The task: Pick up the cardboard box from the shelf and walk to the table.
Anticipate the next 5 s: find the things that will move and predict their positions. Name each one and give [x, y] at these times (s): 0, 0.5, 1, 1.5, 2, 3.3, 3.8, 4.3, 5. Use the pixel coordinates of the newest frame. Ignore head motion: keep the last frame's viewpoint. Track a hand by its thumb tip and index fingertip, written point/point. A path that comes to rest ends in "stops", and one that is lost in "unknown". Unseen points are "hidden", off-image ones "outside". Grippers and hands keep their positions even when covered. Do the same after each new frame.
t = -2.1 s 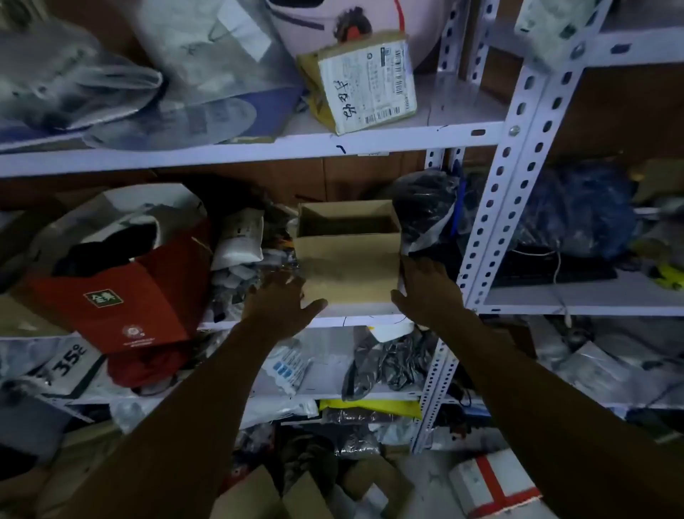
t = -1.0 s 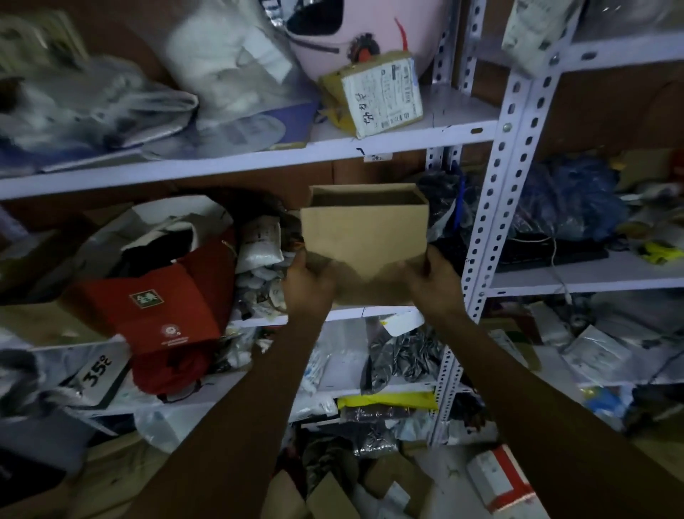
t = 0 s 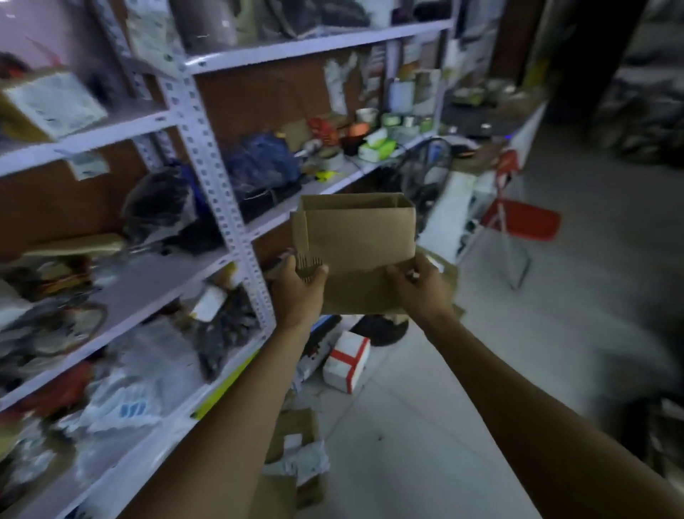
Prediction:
brown cardboard box: [355, 255] outside outside hidden hidden hidden hidden hidden hidden
left hand: [325, 262]/[304, 252] [642, 282]/[618, 269] outside unknown
right hand: [393, 263]/[401, 257] outside outside unknown

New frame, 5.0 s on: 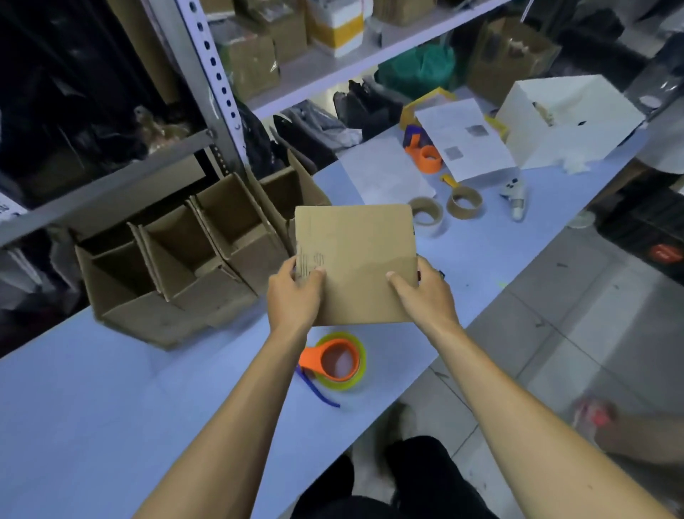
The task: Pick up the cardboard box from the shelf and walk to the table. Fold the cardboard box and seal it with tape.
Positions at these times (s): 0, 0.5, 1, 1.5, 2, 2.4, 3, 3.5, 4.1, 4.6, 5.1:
brown cardboard box: [356, 263] [363, 236] [379, 258] [399, 430] [271, 502] [256, 498] [272, 499] [292, 487] [281, 473] [284, 462] [284, 464]
orange and blue tape dispenser with yellowish tape roll: [332, 362] [332, 362] [332, 362] [332, 362] [332, 362] [332, 362] [332, 362] [332, 362] [332, 362] [329, 353] [338, 340]
left hand: [321, 268]/[314, 257] [334, 250]/[321, 241] [343, 267]/[324, 255] [343, 444]/[329, 433] outside outside outside outside/[267, 478] [299, 491]/[282, 455] [305, 456]/[286, 441] [310, 449]/[286, 426]
right hand: [392, 271]/[398, 264] [390, 239]/[387, 231] [401, 256]/[397, 241] [416, 385]/[397, 346] [295, 443]/[287, 404] [264, 435]/[259, 420] outside/[259, 487] [337, 422]/[291, 449] [308, 458]/[293, 447] [324, 376]/[325, 361] [338, 381]/[329, 353]

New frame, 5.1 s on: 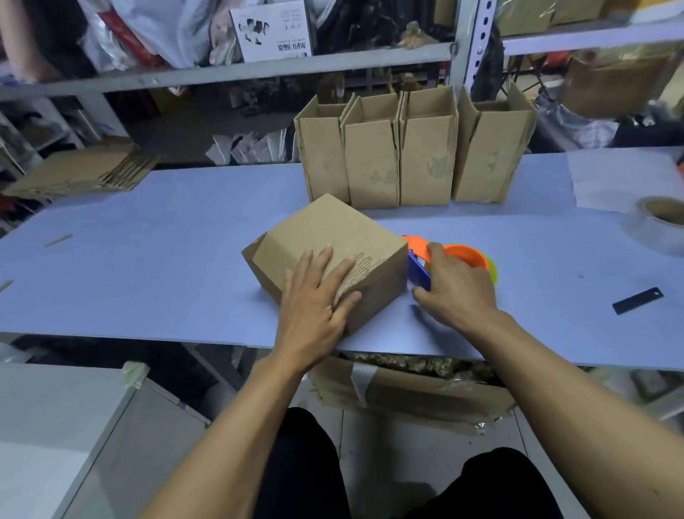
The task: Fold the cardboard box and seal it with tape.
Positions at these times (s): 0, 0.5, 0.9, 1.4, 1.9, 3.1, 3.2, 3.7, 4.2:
orange and blue tape dispenser with yellowish tape roll: [449, 265] [451, 242] [443, 250] [447, 250] [454, 235] [448, 276] [446, 277] [445, 276] [437, 285]
left hand: [353, 290]/[349, 257] [375, 278]/[365, 251] [373, 194]/[380, 205] [391, 218]/[405, 222] [392, 228]/[398, 214] [356, 228]/[334, 219] [344, 225]/[326, 207] [371, 264]/[374, 224] [376, 267]/[376, 233]
right hand: [422, 284]/[433, 250] [439, 249]/[454, 224] [437, 280]/[441, 234] [450, 277]/[445, 223] [458, 255]/[450, 195] [435, 277]/[433, 228] [432, 276]/[430, 232] [408, 267]/[423, 229] [400, 279]/[431, 262]

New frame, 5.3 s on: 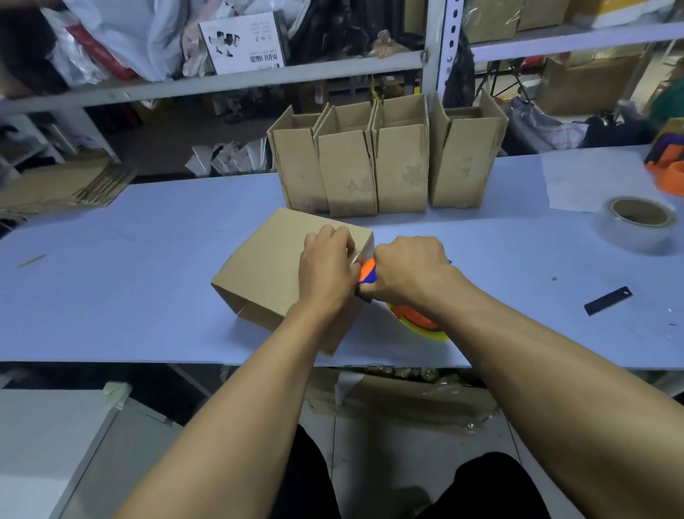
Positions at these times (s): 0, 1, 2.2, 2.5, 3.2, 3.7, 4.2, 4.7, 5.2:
orange and blue tape dispenser with yellowish tape roll: [398, 297] [409, 251] [385, 298] [386, 298] [414, 308] [386, 306] [414, 276] [447, 281] [444, 284]
left hand: [353, 254]/[348, 253] [366, 191]/[385, 234] [316, 249]/[304, 254] [320, 266]/[325, 245] [333, 291]/[334, 247] [342, 279]/[341, 258] [331, 282]/[328, 278] [298, 295]/[310, 264] [306, 299]/[309, 293]
right hand: [365, 282]/[386, 271] [394, 260]/[408, 212] [373, 297]/[373, 254] [377, 290]/[373, 242] [384, 296]/[384, 251] [348, 286]/[361, 268] [387, 262]/[395, 241] [383, 280]/[379, 240] [317, 286]/[323, 296]

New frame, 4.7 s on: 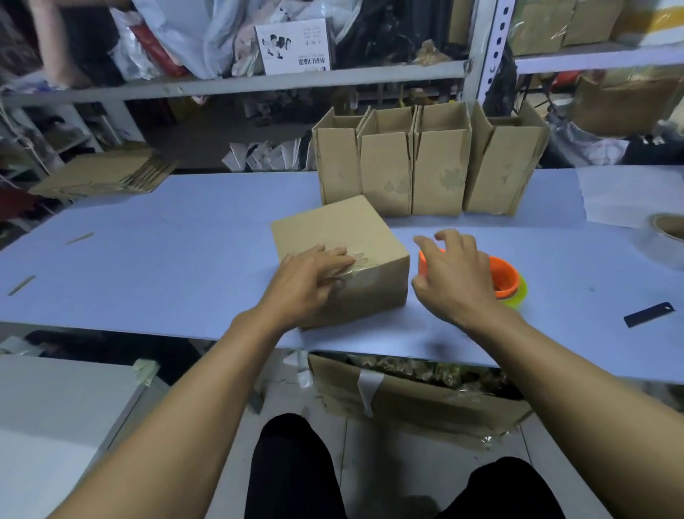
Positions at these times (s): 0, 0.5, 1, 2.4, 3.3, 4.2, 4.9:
brown cardboard box: [342, 260] [345, 259] [348, 257] [350, 258] [355, 260] [356, 198] [354, 277]
left hand: [339, 283]/[352, 254] [347, 286]/[350, 281] [348, 296]/[343, 250] [340, 288]/[337, 258] [341, 287]/[348, 279] [304, 206]/[286, 193] [313, 265]/[264, 227]
right hand: [423, 275]/[420, 236] [359, 274]/[363, 285] [354, 286]/[354, 264] [366, 284]/[361, 255] [386, 285]/[370, 277] [392, 234]/[434, 177] [391, 249]/[395, 241]

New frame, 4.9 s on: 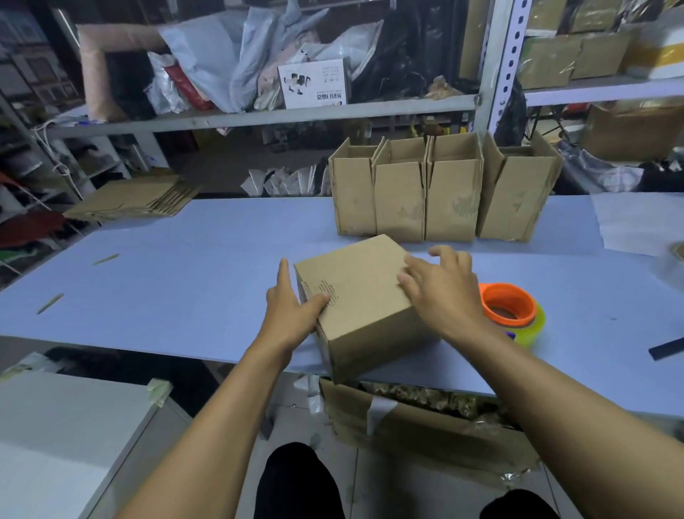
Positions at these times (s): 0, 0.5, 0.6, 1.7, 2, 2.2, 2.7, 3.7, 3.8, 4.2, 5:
brown cardboard box: [369, 303] [369, 299] [363, 296] [361, 289] [365, 290] [363, 291] [364, 288] [382, 300] [382, 300] [383, 297] [376, 289]
orange and blue tape dispenser with yellowish tape roll: [509, 314] [509, 314] [509, 314] [509, 314] [509, 314] [469, 301] [495, 268] [505, 276] [500, 280] [510, 309] [484, 304]
left hand: [328, 291]/[282, 253] [305, 291]/[311, 271] [296, 296]/[308, 277] [375, 315]/[376, 303] [373, 312]/[378, 295] [376, 316]/[378, 304] [405, 299]/[400, 288] [449, 239]/[459, 242] [436, 243]/[444, 245] [402, 245]/[408, 254] [433, 300]/[431, 285]
right hand: [405, 275]/[409, 268] [330, 343]/[360, 301] [350, 343]/[356, 299] [387, 319]/[380, 295] [401, 310]/[394, 291] [458, 287]/[463, 273] [490, 283]/[507, 257] [497, 298]/[490, 229] [494, 295]/[486, 229] [494, 314]/[491, 258] [460, 302]/[465, 267]

